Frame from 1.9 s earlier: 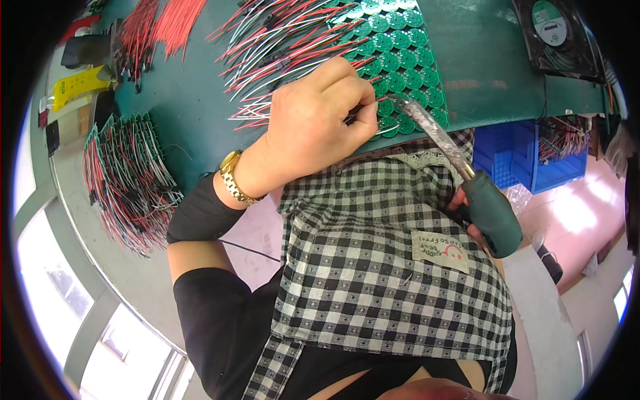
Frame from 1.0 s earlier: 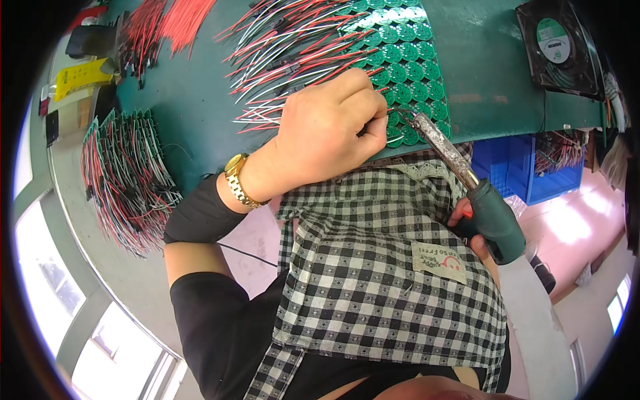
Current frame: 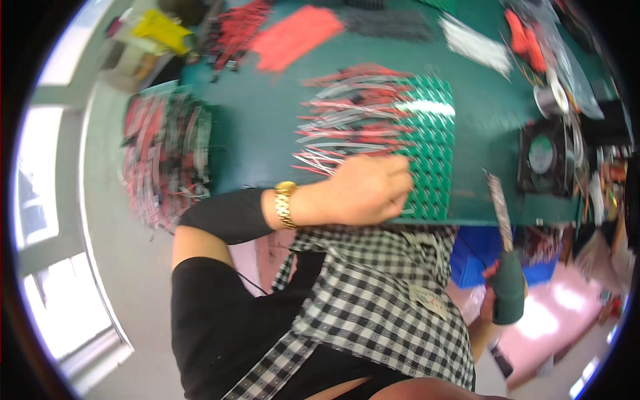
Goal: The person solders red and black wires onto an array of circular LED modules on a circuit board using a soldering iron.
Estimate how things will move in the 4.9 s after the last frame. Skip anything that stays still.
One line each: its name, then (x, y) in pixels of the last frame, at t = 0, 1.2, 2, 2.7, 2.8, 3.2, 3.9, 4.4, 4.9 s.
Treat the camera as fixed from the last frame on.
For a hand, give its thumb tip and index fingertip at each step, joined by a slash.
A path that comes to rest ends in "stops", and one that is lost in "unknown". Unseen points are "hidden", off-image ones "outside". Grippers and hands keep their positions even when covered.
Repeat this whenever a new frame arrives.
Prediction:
dark green soldering gun: (507, 264) (475, 254) (459, 275) (457, 274) (457, 274) (466, 278) (469, 276) (464, 275) (462, 275)
left hand: (399, 191)/(399, 190) (375, 100)/(382, 95) (392, 200)/(394, 199) stops
right hand: (494, 277)/(499, 260) (458, 286)/(459, 251) (437, 303)/(438, 281) (443, 303)/(443, 284) (444, 303)/(443, 282) (456, 314)/(454, 271) (455, 304)/(453, 270) (452, 305)/(449, 272) (447, 308)/(447, 274)

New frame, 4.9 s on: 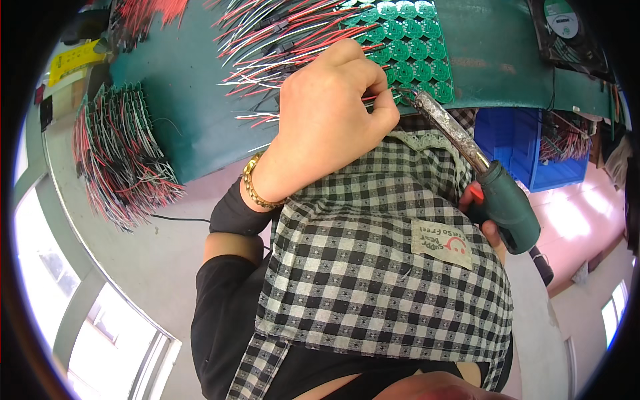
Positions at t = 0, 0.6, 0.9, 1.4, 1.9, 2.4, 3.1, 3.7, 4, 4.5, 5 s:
dark green soldering gun: (495, 180) (507, 192) (499, 191) (493, 188) (509, 201) (495, 198) (508, 205) (513, 212) (512, 210) (548, 151) (609, 183)
left hand: (373, 92)/(372, 90) (377, 99)/(376, 97) (376, 101)/(376, 99) (376, 104)/(372, 101) (376, 108)/(373, 106) (375, 111)/(374, 110) (375, 118)/(371, 117) (375, 124)/(370, 127) (374, 129)/(370, 131) (353, 152)/(360, 134) (545, 301)/(563, 217)
right hand: (482, 228)/(476, 178) (492, 232)/(477, 191) (473, 193)/(456, 207) (480, 233)/(479, 186) (493, 239)/(482, 202) (477, 253)/(475, 204) (484, 256)/(475, 203) (483, 257)/(487, 195) (479, 250)/(480, 206) (524, 219)/(510, 138) (594, 249)/(594, 127)

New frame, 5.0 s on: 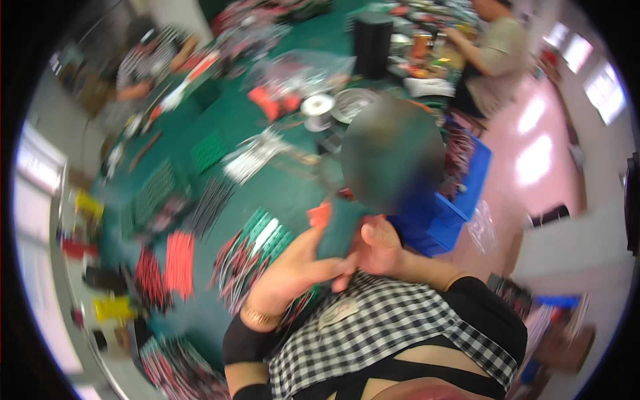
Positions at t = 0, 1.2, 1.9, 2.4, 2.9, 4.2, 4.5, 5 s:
dark green soldering gun: (338, 205) (122, 164) (147, 147) (225, 168) (306, 186) (406, 137) (462, 120) (307, 186)
small bunch of red wires: hidden hidden hidden hidden hidden (193, 208) (204, 207) (229, 207)
left hand: (352, 267)/(358, 234) (126, 179)/(131, 167) (144, 174)/(145, 173) (219, 216)/(231, 206) (308, 251)/(300, 234) (218, 208)/(218, 209) (229, 199)/(228, 202) (234, 209)/(231, 208)
right hand: (368, 222)/(327, 197) (504, 263)/(508, 246) (491, 343)/(496, 334) (400, 301)/(385, 286) (322, 205)/(294, 196) (415, 166)/(395, 152) (466, 153)/(447, 129) (314, 217)/(309, 206)

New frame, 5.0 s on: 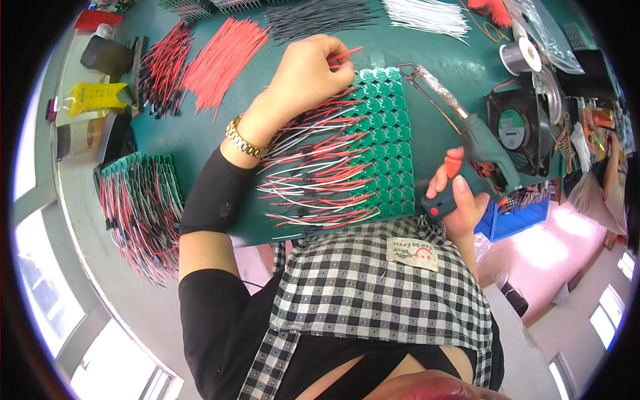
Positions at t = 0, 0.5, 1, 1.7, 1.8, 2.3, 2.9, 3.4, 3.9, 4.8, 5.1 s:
dark green soldering gun: (478, 135) (449, 139) (444, 141) (439, 146) (440, 147) (453, 144) (456, 146) (473, 144) (462, 158) (441, 170) (460, 165)
small bunch of red wires: (340, 56) (339, 68) (339, 68) (341, 72) (341, 73) (341, 74) (340, 78) (341, 80) (343, 93) stops
left hand: (347, 64)/(342, 58) (347, 74)/(344, 70) (347, 79)/(345, 74) (347, 79)/(342, 75) (346, 80)/(342, 75) (347, 83)/(342, 78) (345, 87)/(341, 82) (347, 91)/(343, 85) (348, 102)/(348, 94) stops
right hand: (459, 179)/(454, 150) (431, 187)/(429, 157) (425, 189)/(425, 169) (421, 193)/(418, 191) (422, 193)/(418, 191) (434, 194)/(433, 167) (437, 195)/(435, 168) (453, 193)/(449, 165) (443, 208)/(441, 181) (425, 219)/(426, 204) (441, 215)/(437, 187)

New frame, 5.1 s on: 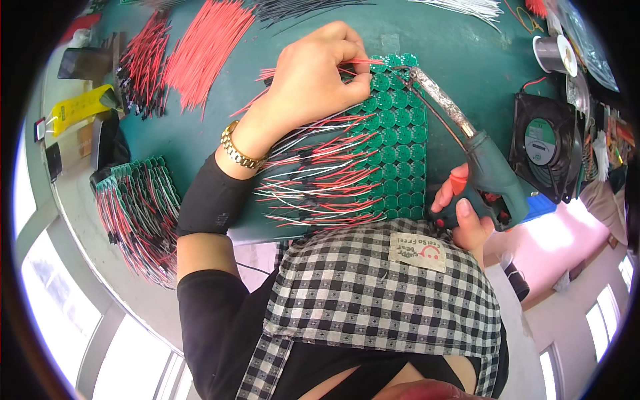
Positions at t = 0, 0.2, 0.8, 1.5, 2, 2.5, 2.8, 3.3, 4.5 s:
dark green soldering gun: (483, 150) (480, 150) (480, 147) (490, 151) (484, 151) (461, 160) (461, 159) (458, 158) (479, 182)
small bunch of red wires: (354, 62) (352, 61) (349, 42) (363, 85) (356, 87) (344, 85) (346, 82) (350, 83) (355, 85)
left hand: (363, 74)/(360, 67) (363, 72)/(360, 66) (354, 51)/(359, 44) (358, 92)/(355, 88) (359, 91)/(353, 87) stops
right hand: (458, 203)/(457, 169) (456, 204)/(455, 169) (457, 194)/(454, 164) (487, 204)/(461, 162) (467, 214)/(459, 156) (449, 219)/(444, 176) (448, 223)/(442, 176) (446, 220)/(436, 190) (462, 233)/(456, 179)

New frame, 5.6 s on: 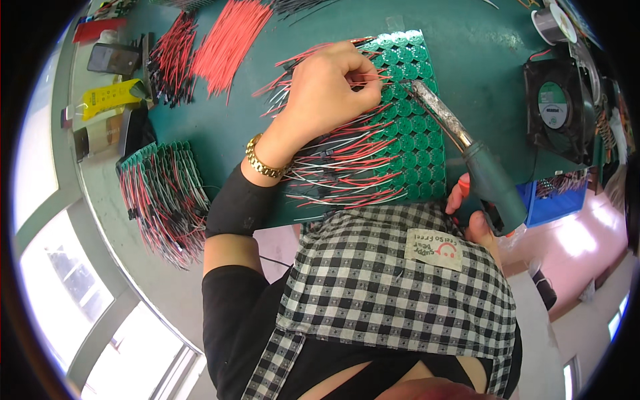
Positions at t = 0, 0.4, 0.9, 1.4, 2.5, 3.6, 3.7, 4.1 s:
dark green soldering gun: (479, 160) (473, 157) (481, 156) (490, 163) (473, 173) (474, 163) stops
small bunch of red wires: (361, 79) (362, 81) (360, 82) (358, 77) (359, 102) (352, 64) (354, 63) (373, 97)
left hand: (372, 85)/(366, 80) (372, 85)/(366, 82) (372, 87)/(367, 81) (366, 84)/(361, 79) (371, 106)/(366, 99) (346, 67)/(354, 67) (346, 69)/(355, 66) (371, 105)/(372, 91)
right hand: (469, 219)/(463, 174) (464, 219)/(460, 177) (472, 219)/(462, 173) (480, 227)/(466, 171) (456, 227)/(453, 207) (471, 221)/(454, 168) (470, 222)/(455, 167) (461, 218)/(454, 166)

